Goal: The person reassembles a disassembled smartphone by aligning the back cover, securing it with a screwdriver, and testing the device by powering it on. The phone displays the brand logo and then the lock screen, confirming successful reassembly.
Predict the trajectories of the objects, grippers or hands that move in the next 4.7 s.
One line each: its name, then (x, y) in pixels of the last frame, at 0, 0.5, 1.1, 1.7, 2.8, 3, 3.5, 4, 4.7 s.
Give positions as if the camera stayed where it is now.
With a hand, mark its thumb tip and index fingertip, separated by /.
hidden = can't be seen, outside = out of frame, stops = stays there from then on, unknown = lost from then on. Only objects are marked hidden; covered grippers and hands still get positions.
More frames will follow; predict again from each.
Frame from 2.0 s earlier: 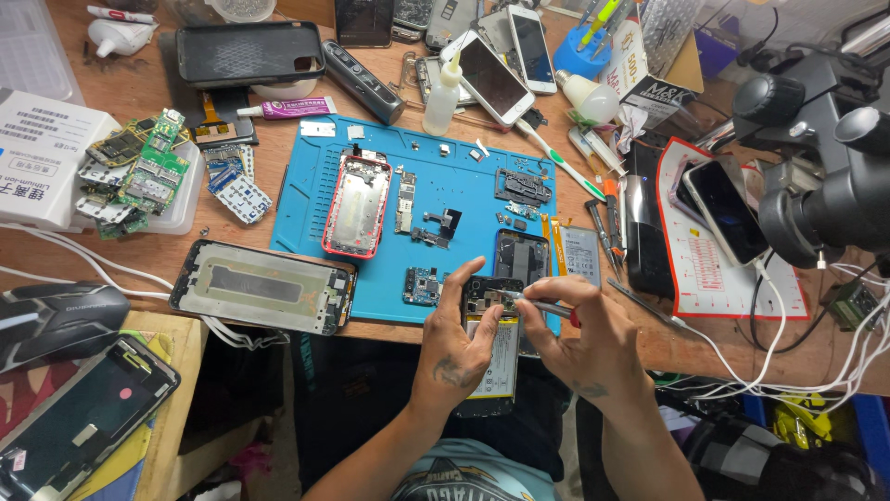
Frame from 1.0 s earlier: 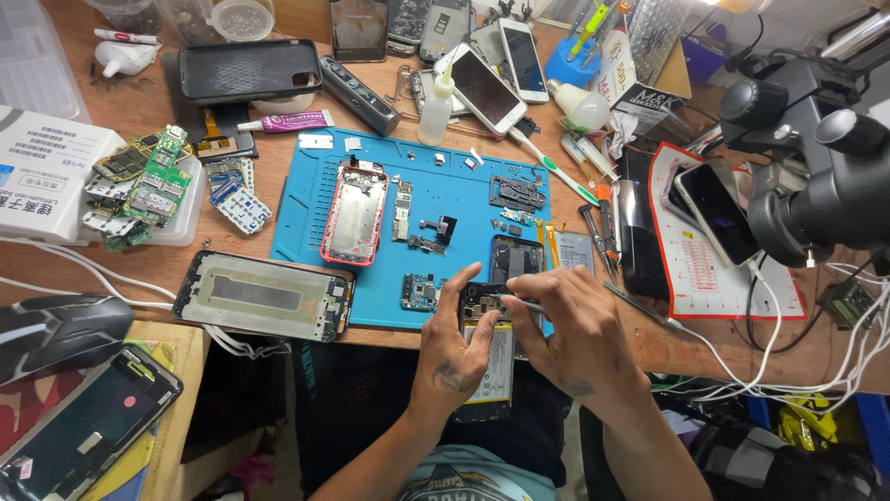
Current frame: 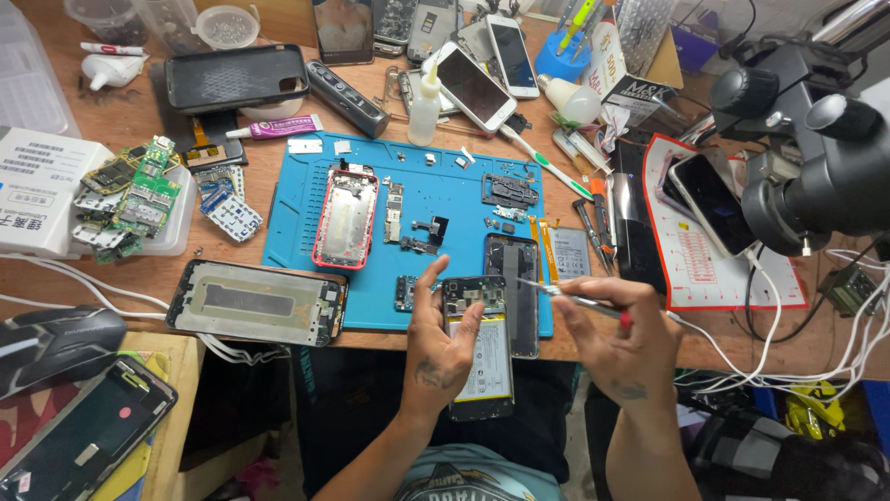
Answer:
precision screwdriver with red cap: (578, 299) (581, 289) (585, 290) (546, 307) (535, 305) (523, 304) (514, 300) stops
left hand: (480, 308)/(450, 259) (473, 303)/(454, 270) (481, 302)/(463, 266) (483, 311)/(471, 275) stops
right hand: (556, 302)/(588, 286) (569, 286)/(589, 275) (573, 288)/(595, 277) (526, 314)/(554, 290) (512, 309)/(536, 290) (499, 310)/(524, 285) (501, 307)/(514, 283) (493, 305)/(509, 287) (496, 311)/(512, 296)

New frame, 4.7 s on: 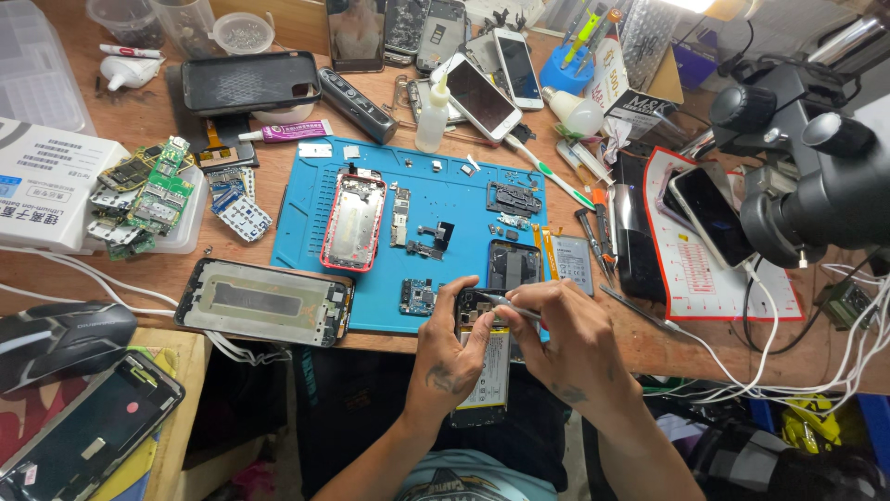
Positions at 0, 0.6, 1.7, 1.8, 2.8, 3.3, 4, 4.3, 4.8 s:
precision screwdriver with red cap: (517, 308) (562, 295) (558, 287) (567, 288) (525, 297) (529, 300) (526, 304) stops
right hand: (502, 313)/(519, 298) (534, 300)/(568, 282) (540, 287)/(564, 272) (549, 289)/(574, 274) (507, 308)/(530, 286) (512, 311)/(535, 290) (507, 315)/(528, 291) (513, 317)/(533, 295) (510, 321)/(525, 299)

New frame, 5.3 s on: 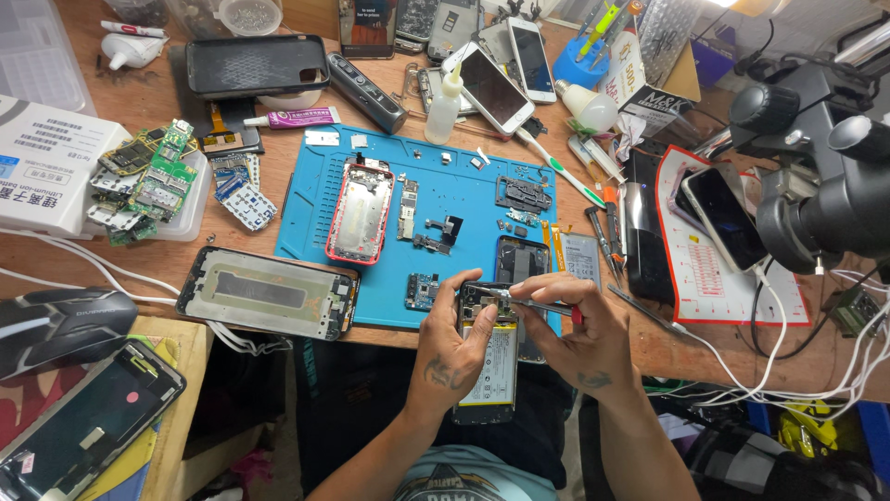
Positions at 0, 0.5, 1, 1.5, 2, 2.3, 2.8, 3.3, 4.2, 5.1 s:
precision screwdriver with red cap: (537, 305) (536, 303) (527, 306) (505, 300) (510, 297) (504, 297) (501, 297) (662, 308) (635, 316) (644, 325)
left hand: (491, 308)/(480, 274) (491, 309)/(482, 275) (492, 308)/(480, 273) (490, 311)/(481, 276) (490, 311)/(481, 279) (489, 310)/(480, 275) (490, 315)/(481, 277) (487, 305)/(472, 271) (474, 307)/(452, 273) (470, 304)/(467, 295)
right hand: (520, 317)/(537, 295) (520, 317)/(537, 295) (509, 315)/(529, 292) (491, 316)/(509, 279) (486, 296)/(496, 277) (486, 298)/(498, 284) (487, 309)/(502, 300) (653, 309)/(674, 310) (630, 315)/(643, 316) (524, 395)/(534, 353)

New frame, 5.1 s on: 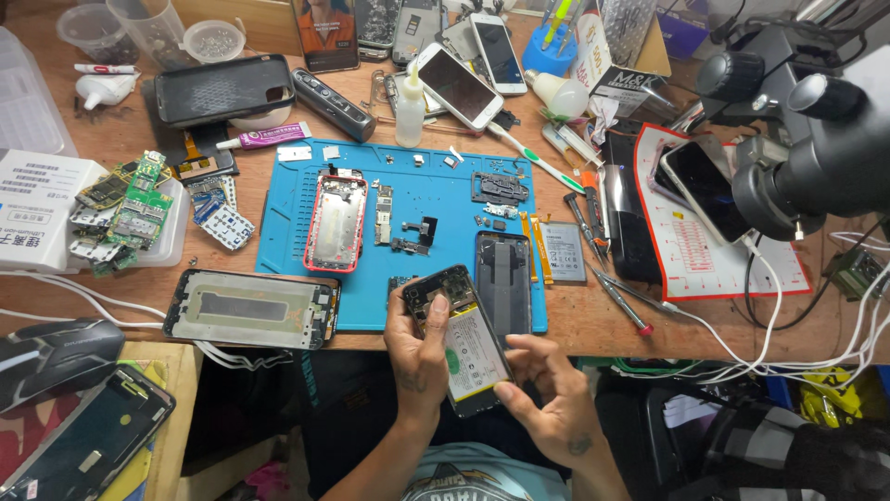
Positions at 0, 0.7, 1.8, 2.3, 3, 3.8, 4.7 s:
opened smartphone with exposed battery: (460, 341) (474, 336) (489, 337) (482, 347) (588, 334) (585, 332) (577, 331)
dark blue phone back cover: (503, 288) (503, 288) (503, 288) (503, 288) (503, 296) (509, 296) (509, 308)
left hand: (440, 299)/(438, 291) (461, 369)/(465, 342) (477, 386)/(485, 363) (471, 397)/(477, 362) (483, 221)/(477, 221) (490, 230)/(482, 230) (465, 245)/(474, 237)
right hand: (504, 385)/(513, 343) (512, 378)/(501, 348) (523, 377)/(505, 366) (516, 391)/(498, 375) (606, 357)/(581, 331) (601, 356)/(579, 330) (607, 361)/(564, 321)

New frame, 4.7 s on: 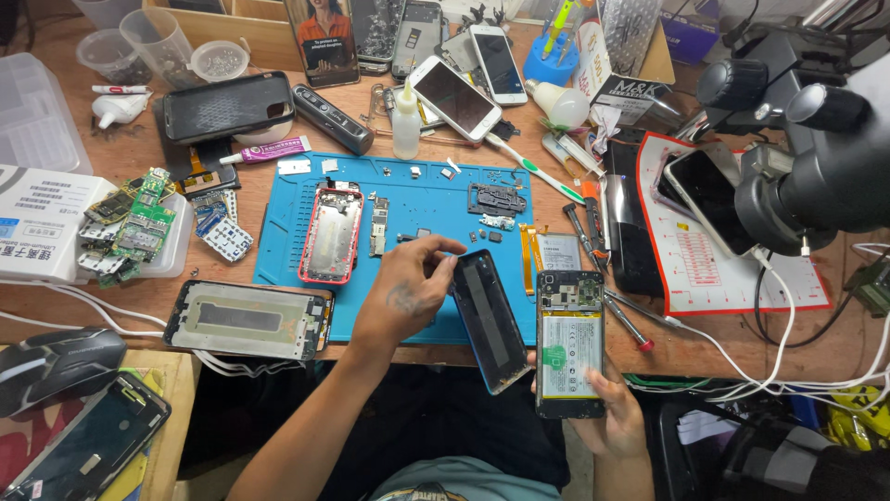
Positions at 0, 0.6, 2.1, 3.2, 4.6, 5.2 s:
opened smartphone with exposed battery: (570, 344) (595, 346) (517, 366) (518, 364) (523, 346) (530, 349)
dark blue phone back cover: (489, 321) (494, 349) (505, 367) (500, 333) (515, 333) (524, 341)
left hand: (453, 258)/(464, 250) (442, 338)/(445, 308) (466, 358)/(468, 336) (477, 361)/(488, 339) (476, 343)/(488, 329) (479, 346)/(488, 330)
right hand: (599, 375)/(558, 333) (650, 375)/(585, 331) (538, 414)/(517, 347) (537, 348)/(531, 338) (572, 343)/(561, 317) (592, 347)/(584, 328)

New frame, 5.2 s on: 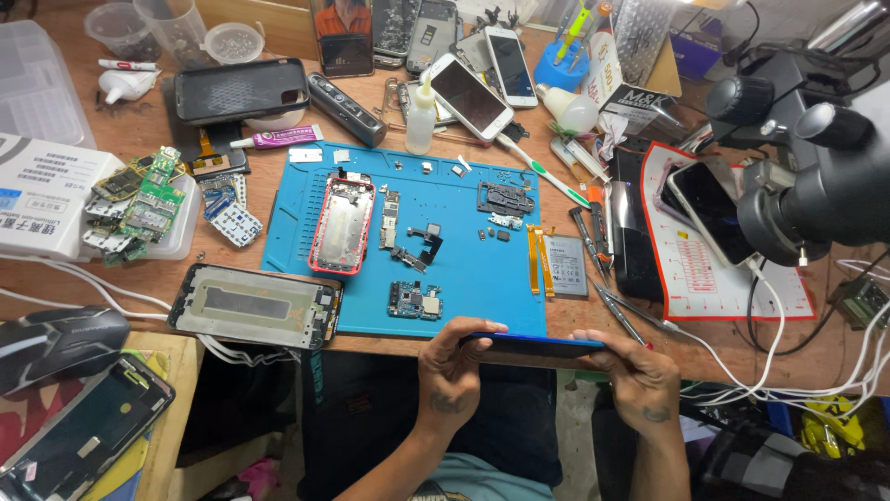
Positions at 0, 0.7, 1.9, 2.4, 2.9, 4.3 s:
opened smartphone with exposed battery: (535, 348) (540, 336) (584, 295) (583, 295) (586, 303) (523, 345)
dark blue phone back cover: (535, 340) (542, 319) (579, 279) (577, 281) (581, 286) (524, 336)
left hand: (485, 343)/(496, 328) (467, 348)/(482, 318) (519, 339)/(527, 310) (499, 342)/(520, 329) (514, 337)/(519, 321) (509, 336)/(507, 331)
right hand: (595, 348)/(588, 329) (601, 350)/(601, 334) (552, 349)/(531, 337) (530, 352)/(532, 332) (528, 348)/(532, 338) (542, 344)/(540, 325)

